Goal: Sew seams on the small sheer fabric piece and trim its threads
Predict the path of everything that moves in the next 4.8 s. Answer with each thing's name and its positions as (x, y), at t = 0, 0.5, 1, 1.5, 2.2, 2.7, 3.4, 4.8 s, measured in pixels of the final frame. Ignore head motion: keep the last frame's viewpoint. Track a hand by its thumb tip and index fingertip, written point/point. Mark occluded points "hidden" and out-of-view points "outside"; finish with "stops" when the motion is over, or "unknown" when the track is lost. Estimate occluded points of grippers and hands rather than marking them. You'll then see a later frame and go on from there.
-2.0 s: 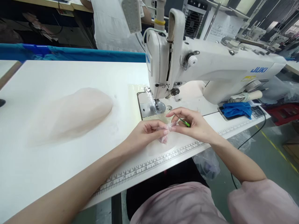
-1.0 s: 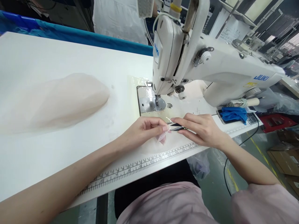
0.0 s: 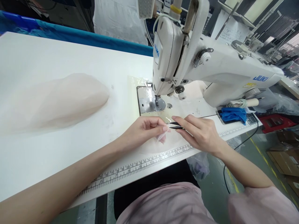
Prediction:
green thread snips with black blades: (179, 126) (177, 127) (177, 127) (177, 127) (176, 128) (187, 127) (227, 111) (186, 128)
right hand: (178, 129)/(175, 119) (181, 128)/(176, 122) (179, 132)/(174, 122) (179, 131)/(174, 122) (178, 130)/(173, 123) (173, 131)/(173, 126) (213, 108)/(214, 113) (171, 131)/(172, 130)

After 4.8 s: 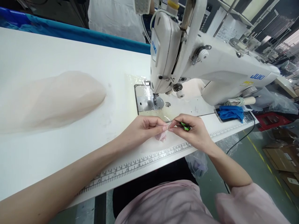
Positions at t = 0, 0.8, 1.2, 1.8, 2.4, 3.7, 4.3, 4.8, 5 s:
green thread snips with black blades: (185, 126) (186, 126) (191, 118) (182, 127) stops
right hand: (169, 129)/(170, 128) (171, 131)/(172, 128) (177, 120)/(181, 122) (176, 130)/(174, 119) stops

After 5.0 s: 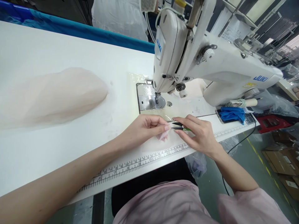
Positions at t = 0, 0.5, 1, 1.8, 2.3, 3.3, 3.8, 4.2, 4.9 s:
green thread snips with black blades: (182, 126) (188, 129) (187, 127) (189, 123) (188, 126) (191, 127) (190, 144) (184, 130) (180, 131)
left hand: (172, 127)/(169, 136) (172, 126)/(168, 135) (172, 127)/(169, 134) (171, 128)/(169, 134) (172, 127)/(169, 134) (173, 130)/(172, 137) (163, 127)/(163, 127) (165, 133)/(169, 137) (164, 134)/(169, 138)
right hand: (177, 130)/(174, 120) (173, 137)/(176, 127) (175, 127)/(177, 127) (184, 119)/(182, 121) (174, 128)/(174, 126) (177, 132)/(174, 123) (178, 152)/(177, 151) (180, 136)/(173, 120) (177, 136)/(171, 121)

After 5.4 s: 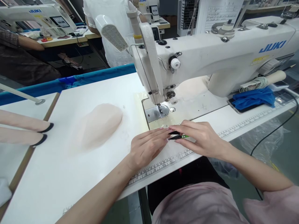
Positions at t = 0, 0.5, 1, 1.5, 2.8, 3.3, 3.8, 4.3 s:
green thread snips with black blades: (180, 136) (179, 136) (180, 135) (176, 137) (199, 134) (198, 132) (256, 122) (219, 144)
left hand: (166, 141)/(169, 144) (166, 141)/(169, 144) (167, 141)/(169, 144) (166, 141)/(169, 145) (167, 138)/(167, 142) (167, 140)/(170, 141) (167, 138)/(169, 140) (165, 131)/(169, 132)
right hand: (177, 141)/(170, 128) (178, 141)/(170, 128) (177, 140)/(170, 127) (178, 140)/(168, 130) (183, 138)/(178, 135) (179, 140)/(177, 133) (234, 127)/(239, 131) (204, 143)/(197, 131)

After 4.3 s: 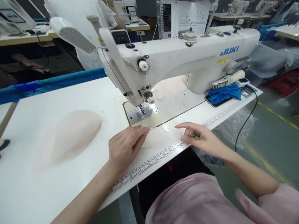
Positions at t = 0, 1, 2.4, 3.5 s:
small sheer pale pink fabric piece: (154, 138) (163, 156) (158, 146) (157, 150)
green thread snips with black blades: (195, 136) (183, 134) (172, 128) (181, 128)
left hand: (145, 132)/(149, 132) (166, 147)/(165, 144) (162, 133)/(159, 140) (162, 138)/(159, 140)
right hand: (182, 138)/(176, 128) (168, 149)/(163, 134) (161, 126)/(160, 128) (167, 137)/(169, 138)

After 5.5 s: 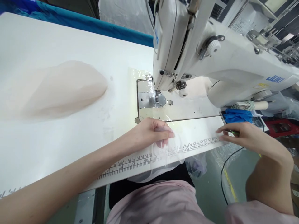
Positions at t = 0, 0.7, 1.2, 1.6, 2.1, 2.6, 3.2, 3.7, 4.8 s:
small sheer pale pink fabric piece: (163, 152) (159, 126) (160, 119) (160, 118) (160, 114) (160, 112) stops
green thread snips with black blades: (234, 132) (204, 112) stops
left hand: (177, 138)/(172, 141) (160, 116)/(157, 118) (159, 122)/(159, 111) (162, 127)/(159, 112) (161, 125)/(160, 109) (159, 122)/(159, 106) (159, 119)/(158, 103) (159, 119)/(160, 104) (160, 123)/(158, 113)
right hand: (218, 133)/(219, 131) (183, 114)/(172, 113) (167, 111)/(162, 114) (169, 108)/(159, 107) (176, 103)/(171, 105) (171, 105)/(167, 108) (169, 107)/(166, 110) (168, 109)/(162, 106) (171, 108)/(162, 110)

